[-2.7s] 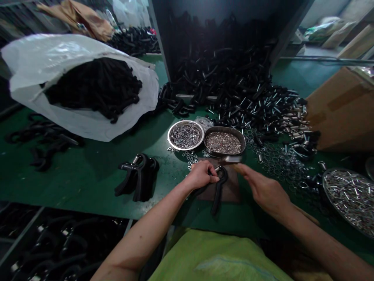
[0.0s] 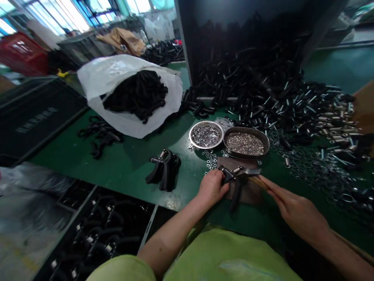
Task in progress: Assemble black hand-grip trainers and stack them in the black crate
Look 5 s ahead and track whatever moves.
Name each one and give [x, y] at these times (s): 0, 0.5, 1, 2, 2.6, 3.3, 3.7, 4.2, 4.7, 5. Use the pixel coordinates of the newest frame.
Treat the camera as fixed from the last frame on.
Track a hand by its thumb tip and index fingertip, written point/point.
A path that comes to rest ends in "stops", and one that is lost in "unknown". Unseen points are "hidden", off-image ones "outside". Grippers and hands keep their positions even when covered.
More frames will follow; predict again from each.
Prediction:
wooden-handled hammer: [263, 185] [281, 184] [297, 183] [314, 199] stops
black hand-grip trainer: [235, 184] [163, 164] stops
black slotted grip handle: hidden hidden hidden [297, 133] [203, 146] [211, 176] [222, 183] [238, 196] [236, 188] [218, 191]
metal coil spring: hidden hidden hidden hidden [288, 161] [254, 187] [252, 184] [258, 179] [242, 171] [228, 170]
left hand: [225, 184]/[223, 181] [158, 165]/[154, 165] [192, 128]/[192, 125] [292, 136]/[300, 135] [211, 144]/[213, 140] [225, 179]/[222, 173] [242, 188]/[236, 184] [254, 192]/[248, 189] [253, 189]/[245, 188] [230, 180]/[228, 186]

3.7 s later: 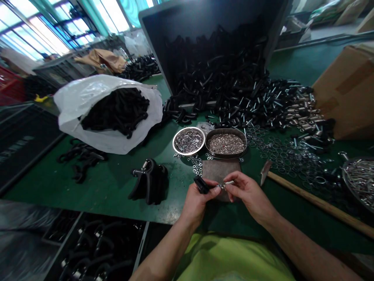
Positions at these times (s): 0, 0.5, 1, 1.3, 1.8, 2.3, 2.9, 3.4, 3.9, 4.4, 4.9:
black slotted grip handle: [202, 187] [219, 197] [218, 189] [201, 195] [205, 183] [214, 186] [212, 186] [205, 185] [212, 184] [204, 184] [204, 177]
metal coil spring: [228, 183] [231, 177] [220, 172] [209, 172] [211, 164] [218, 165] [219, 166] [198, 163] [203, 162] [198, 164] [199, 162]
adjustment screw with black knob: hidden hidden hidden hidden hidden hidden hidden [243, 116] [208, 171] stops
left hand: [220, 189]/[216, 185] [233, 191]/[229, 188] [231, 187]/[227, 188] [210, 182]/[211, 189] [212, 172]/[215, 178] [209, 162]/[224, 176] [214, 167]/[222, 180] [201, 166]/[204, 172] [207, 167]/[209, 169] [203, 169]/[205, 169] [205, 167]/[203, 166]
right hand: [225, 185]/[225, 182] [229, 180]/[226, 174] [218, 174]/[216, 170] [224, 147]/[222, 147] [249, 133]/[249, 134] [227, 167]/[220, 159] [237, 131]/[233, 131] [243, 122]/[237, 119] [217, 172]/[209, 171] [215, 172]/[210, 166] [212, 166]/[210, 168]

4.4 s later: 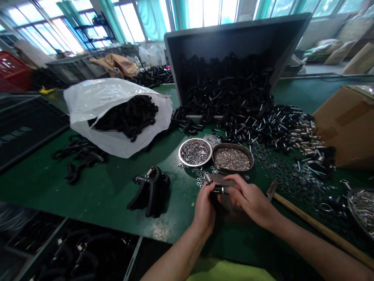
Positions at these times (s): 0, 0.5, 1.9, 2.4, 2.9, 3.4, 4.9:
black slotted grip handle: [214, 201] [215, 193] [220, 198] stops
metal coil spring: [208, 179] [210, 176] hidden hidden [226, 186] [226, 185] [228, 179]
adjustment screw with black knob: [222, 190] [222, 188] [223, 200] [223, 202] [225, 204] [225, 204] hidden
left hand: [214, 184]/[216, 184] [216, 183]/[213, 181] [227, 212]/[219, 191] [226, 211]/[220, 190] [226, 212]/[225, 187] [225, 214]/[225, 187] [223, 187]/[225, 183]
right hand: [227, 189]/[221, 183] [224, 183]/[221, 184] [226, 186]/[221, 187] [222, 193]/[219, 194] [230, 150]/[228, 151] [207, 141]/[209, 140] [232, 186]/[233, 187]

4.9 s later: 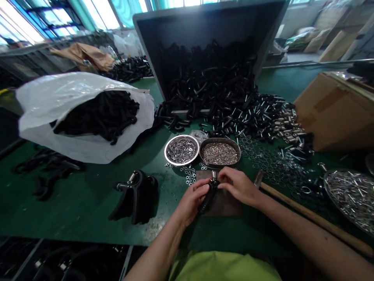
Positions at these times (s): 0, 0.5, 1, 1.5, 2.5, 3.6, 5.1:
wooden-handled hammer: [286, 201] [286, 201] [265, 193] [249, 204] [280, 199] stops
black slotted grip handle: [207, 198] [211, 201] [211, 198] [212, 199] [234, 201] [231, 222] [223, 224]
metal coil spring: [214, 176] [221, 187] [221, 188] [223, 185] [226, 179] [224, 181] [217, 189]
adjustment screw with black knob: hidden [217, 202] [216, 201] [217, 201] hidden [245, 202] hidden
left hand: [209, 186]/[212, 180] [220, 211]/[216, 188] [219, 212]/[213, 189] [219, 213]/[213, 190] [140, 144]/[137, 142] [234, 216]/[218, 183] [223, 211]/[207, 181]
right hand: [219, 182]/[220, 183] [237, 188]/[238, 186] [265, 195]/[257, 190] [244, 199]/[234, 193] [227, 188]/[224, 187] [232, 195]/[226, 196] [213, 193]/[216, 199]

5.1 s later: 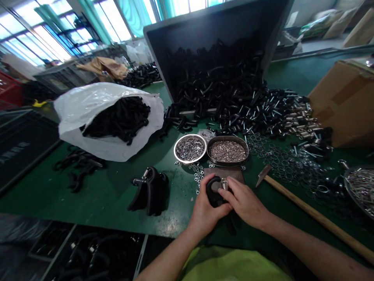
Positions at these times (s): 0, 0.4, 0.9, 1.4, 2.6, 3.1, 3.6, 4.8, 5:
wooden-handled hammer: [297, 201] [297, 201] [297, 201] [297, 201] [297, 201] [297, 201] [297, 201] [249, 186] [253, 198]
black slotted grip handle: [230, 219] [233, 215] [228, 208] [228, 208] [229, 208] [229, 208] [229, 209] stops
left hand: [230, 205]/[214, 176] [233, 207]/[221, 178] [190, 154]/[190, 154] [191, 150]/[189, 150] [220, 185]/[219, 187] [216, 192]/[214, 183] [215, 195]/[215, 181] [213, 202]/[210, 178] [214, 201]/[209, 178]
right hand: [220, 188]/[223, 194] [222, 187]/[224, 190] [195, 151]/[195, 151] [192, 145]/[191, 143] [223, 176]/[218, 173] [233, 195]/[234, 190] [238, 187]/[238, 183] [248, 189]/[237, 182] [249, 199]/[238, 191]

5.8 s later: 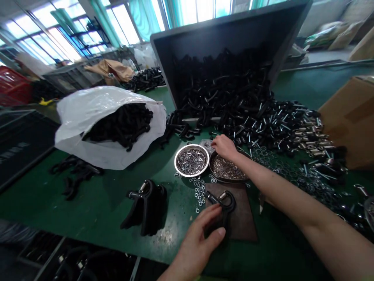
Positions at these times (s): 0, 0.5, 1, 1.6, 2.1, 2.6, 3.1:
wooden-handled hammer: hidden hidden hidden [291, 243] [291, 243] [291, 243] [274, 229]
left hand: [222, 229]/[223, 209] [206, 148]/[207, 147] [209, 143]/[209, 141] [208, 158]/[206, 159] [221, 207]/[219, 206] [226, 208]/[224, 207] [227, 208]/[223, 206]
right hand: [213, 146]/[213, 148] [208, 141]/[209, 140] [235, 174]/[234, 172] [228, 193]/[228, 195] [226, 191]/[226, 193] [257, 199]/[254, 191] [283, 210]/[274, 199]

